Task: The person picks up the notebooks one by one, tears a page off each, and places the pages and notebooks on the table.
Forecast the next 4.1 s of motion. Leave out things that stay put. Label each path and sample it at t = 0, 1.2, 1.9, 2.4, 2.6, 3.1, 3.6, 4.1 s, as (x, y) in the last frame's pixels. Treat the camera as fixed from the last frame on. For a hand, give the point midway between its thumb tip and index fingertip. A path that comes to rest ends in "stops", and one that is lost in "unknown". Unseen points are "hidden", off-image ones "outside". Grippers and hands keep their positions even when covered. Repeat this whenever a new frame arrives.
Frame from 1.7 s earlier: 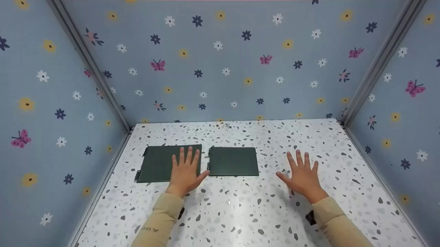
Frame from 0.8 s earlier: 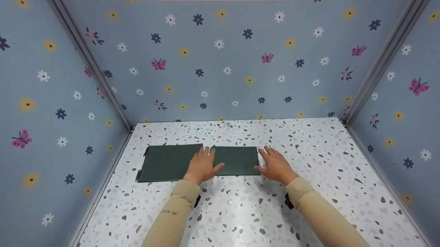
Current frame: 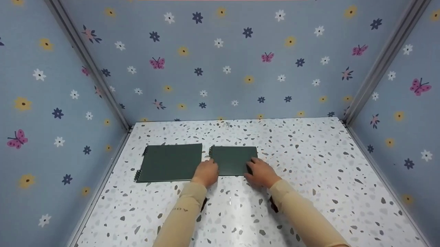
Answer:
small dark green spiral notebook: (233, 161) (241, 165) (263, 175) (282, 185) (285, 187) stops
left hand: (211, 167) (216, 172) (236, 183) (252, 192) (255, 193) (260, 194) stops
right hand: (241, 165) (248, 167) (272, 178) (292, 191) (295, 194) (295, 179) (293, 175) (295, 169)

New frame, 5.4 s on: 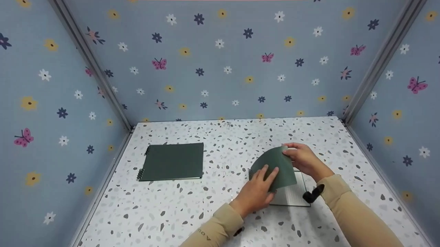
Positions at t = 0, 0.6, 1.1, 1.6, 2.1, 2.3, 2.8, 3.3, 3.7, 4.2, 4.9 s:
small dark green spiral notebook: (280, 182) (278, 186) (270, 184) (266, 183) stops
white lined notebook page: (292, 194) (292, 194) (292, 194) (292, 194) (292, 194) (292, 194) (292, 194) (291, 180) (292, 180) (288, 179) (287, 178)
left hand: (271, 176) (248, 159) (226, 159) (212, 171) (210, 180) (214, 177) (242, 173) (248, 177) (248, 177) unknown
right hand: (276, 146) (280, 157) (283, 179) (289, 174) (291, 174) (291, 174) (290, 174) (290, 174) (291, 175) (288, 174) (299, 172)

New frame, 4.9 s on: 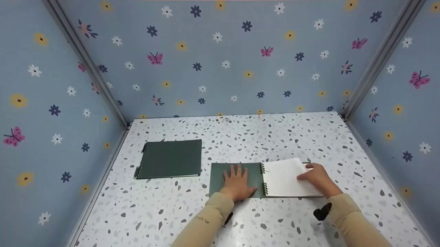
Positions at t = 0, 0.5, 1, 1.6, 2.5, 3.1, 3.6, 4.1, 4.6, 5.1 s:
white lined notebook page: (289, 178) (293, 177) (294, 179) (294, 178) (293, 182) (294, 182) (296, 183) (296, 183) (297, 182) (303, 181)
right hand: (298, 168) (304, 171) (307, 173) (306, 173) (306, 180) (308, 180) (309, 182) (310, 182) (311, 181) (315, 180)

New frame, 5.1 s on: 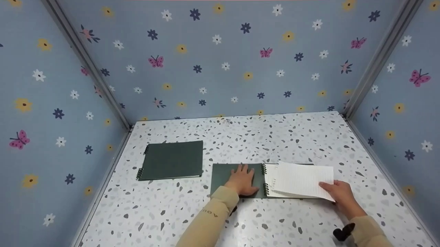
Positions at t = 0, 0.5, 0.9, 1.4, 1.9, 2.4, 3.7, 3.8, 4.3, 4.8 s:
white lined notebook page: (304, 180) (314, 163) (323, 148) (335, 149) (333, 153) stops
right hand: (316, 180) (325, 166) (334, 152) (340, 152) (336, 164) (331, 170) (294, 172) (293, 175) stops

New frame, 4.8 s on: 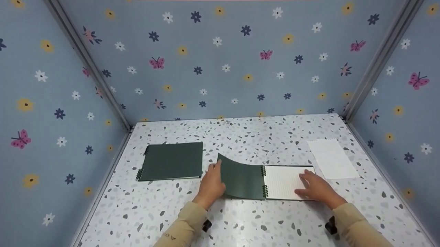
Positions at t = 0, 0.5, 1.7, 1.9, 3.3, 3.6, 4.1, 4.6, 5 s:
small dark green spiral notebook: (268, 181) (272, 180) (292, 176) (294, 177) (289, 170) (289, 164) stops
left hand: (216, 167) (225, 157) (273, 183) (269, 189) (263, 179) (265, 173) (265, 167) (240, 162) (206, 156)
right hand: (292, 180) (292, 180) (300, 154) (305, 161) (293, 176) (294, 169) (294, 166) (281, 166) (268, 168)

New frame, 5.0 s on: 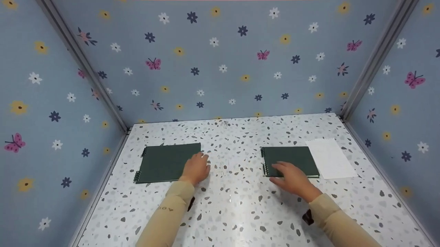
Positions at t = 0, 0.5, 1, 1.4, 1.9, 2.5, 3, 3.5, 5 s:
large dark green spiral notebook: (169, 163) (170, 163) (171, 163) (181, 166) (199, 171) (220, 179) (221, 179) (225, 182) (229, 187)
left hand: (204, 157) (170, 161) (167, 164) (177, 167) (196, 174) (214, 180) (198, 175) (201, 186) (213, 189)
right hand: (266, 169) (253, 179) (242, 187) (241, 182) (241, 178) (236, 180) (229, 181) (233, 186) (240, 172)

